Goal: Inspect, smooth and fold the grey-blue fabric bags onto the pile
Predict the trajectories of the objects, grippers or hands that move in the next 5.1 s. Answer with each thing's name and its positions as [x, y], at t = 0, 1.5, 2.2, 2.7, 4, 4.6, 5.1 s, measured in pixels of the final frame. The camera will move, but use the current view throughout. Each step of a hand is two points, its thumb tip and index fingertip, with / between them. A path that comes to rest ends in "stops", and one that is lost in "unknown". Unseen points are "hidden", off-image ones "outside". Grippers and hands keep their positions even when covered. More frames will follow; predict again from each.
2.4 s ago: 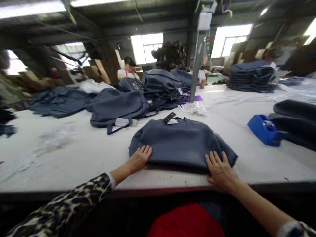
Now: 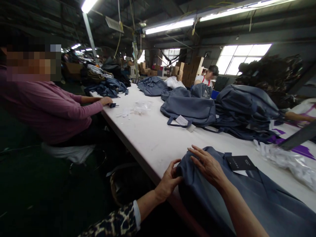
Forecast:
grey-blue fabric bag with hang tags: [242, 194] [241, 195] [256, 216] [258, 221] [258, 222] [251, 217] [247, 210]
left hand: [187, 177]/[181, 161] [194, 149]/[192, 151] [193, 146]/[190, 151] [186, 175]/[192, 177] [190, 182]/[191, 174] [190, 183]/[192, 171] [183, 167]/[186, 171]
right hand: [193, 157]/[188, 150] [203, 173]/[206, 162] [195, 199]/[195, 183] [206, 197]/[203, 184] [189, 177]/[198, 187] [191, 164]/[193, 174] [181, 177]/[188, 174]

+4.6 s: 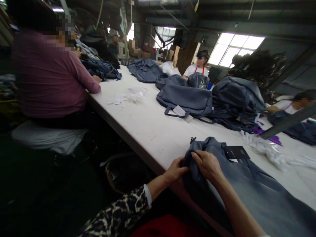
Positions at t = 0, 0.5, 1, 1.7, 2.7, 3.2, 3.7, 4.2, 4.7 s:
grey-blue fabric bag with hang tags: [247, 194] [245, 189] [246, 193] [244, 195] [219, 170] [255, 176] [241, 165] [237, 164] [247, 171]
left hand: [193, 170]/[194, 159] [186, 156]/[187, 159] [180, 149]/[184, 157] [185, 148]/[182, 150] unknown
right hand: [194, 153]/[196, 162] [185, 165]/[191, 161] [188, 177]/[186, 164] [210, 200]/[204, 183] [261, 236]/[255, 217] unknown

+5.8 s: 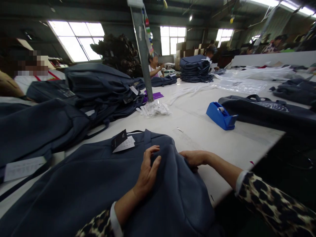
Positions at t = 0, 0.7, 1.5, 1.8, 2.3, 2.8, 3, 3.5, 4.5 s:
grey-blue fabric bag with hang tags: [111, 188] [111, 183] [111, 185] [112, 182] [115, 181] [114, 180] [113, 182] [106, 193] [100, 222]
left hand: [158, 157]/[159, 151] [158, 154]/[159, 148] [164, 161]/[165, 152] [168, 168]/[169, 153] [168, 170]/[171, 153] [170, 173]/[174, 156] [171, 174]/[174, 157] [170, 172]/[172, 155] outside
right hand: [184, 169]/[180, 168] [176, 171]/[172, 168] [189, 157]/[191, 152] [191, 158]/[194, 153] [190, 165]/[189, 162] [192, 156]/[198, 161] [194, 156]/[203, 162] [212, 207]/[205, 175] [189, 203]/[185, 173]

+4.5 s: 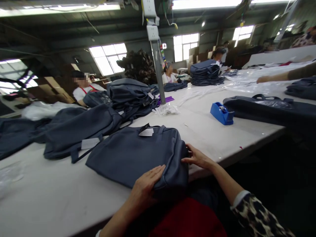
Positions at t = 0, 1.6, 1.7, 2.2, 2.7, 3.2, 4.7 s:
grey-blue fabric bag with hang tags: [138, 157] [142, 157] [143, 156] [147, 153] [148, 155] [149, 155] [147, 157]
left hand: [161, 190]/[167, 169] [164, 190]/[161, 182] [163, 188]/[161, 183] [159, 181]/[158, 179] [172, 196]/[159, 179] [173, 189]/[153, 173] [164, 178]/[160, 177]

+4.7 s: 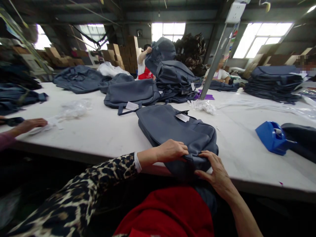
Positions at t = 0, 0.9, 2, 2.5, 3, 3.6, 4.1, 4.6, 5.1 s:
grey-blue fabric bag with hang tags: [178, 137] [176, 135] [174, 138] [177, 139] [177, 139] [182, 143] [189, 140] [187, 136] [187, 135]
left hand: [187, 161]/[183, 157] [181, 160]/[183, 157] [169, 155]/[170, 159] [165, 176]/[165, 168] [158, 164]/[154, 149] [181, 192]/[185, 171] [183, 178]/[188, 165] [197, 182]/[198, 162] [173, 140]/[176, 142]
right hand: [196, 169]/[199, 157] [192, 169]/[196, 157] [213, 155]/[212, 160] [216, 157]/[213, 161] [218, 156]/[212, 159] [223, 159]/[222, 161] [230, 160]/[228, 162] [208, 168]/[214, 163] [212, 166]/[216, 166]

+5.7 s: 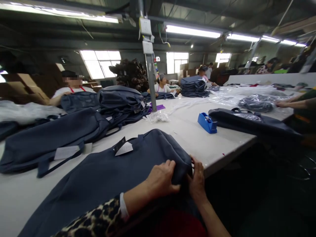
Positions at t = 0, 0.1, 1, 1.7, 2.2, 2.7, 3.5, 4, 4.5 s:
grey-blue fabric bag with hang tags: [116, 178] [118, 175] [128, 161] [125, 162] [132, 154] [130, 157] [124, 164] stops
left hand: [179, 185]/[174, 171] [174, 181]/[173, 177] [161, 184]/[160, 191] [162, 195]/[158, 199] unknown
right hand: [186, 168]/[191, 157] [186, 172]/[193, 161] [182, 179]/[179, 172] [176, 160]/[174, 159] [170, 153]/[166, 156] [170, 147]/[168, 158] [170, 142]/[166, 153] [171, 136]/[174, 148] [173, 140]/[174, 148]

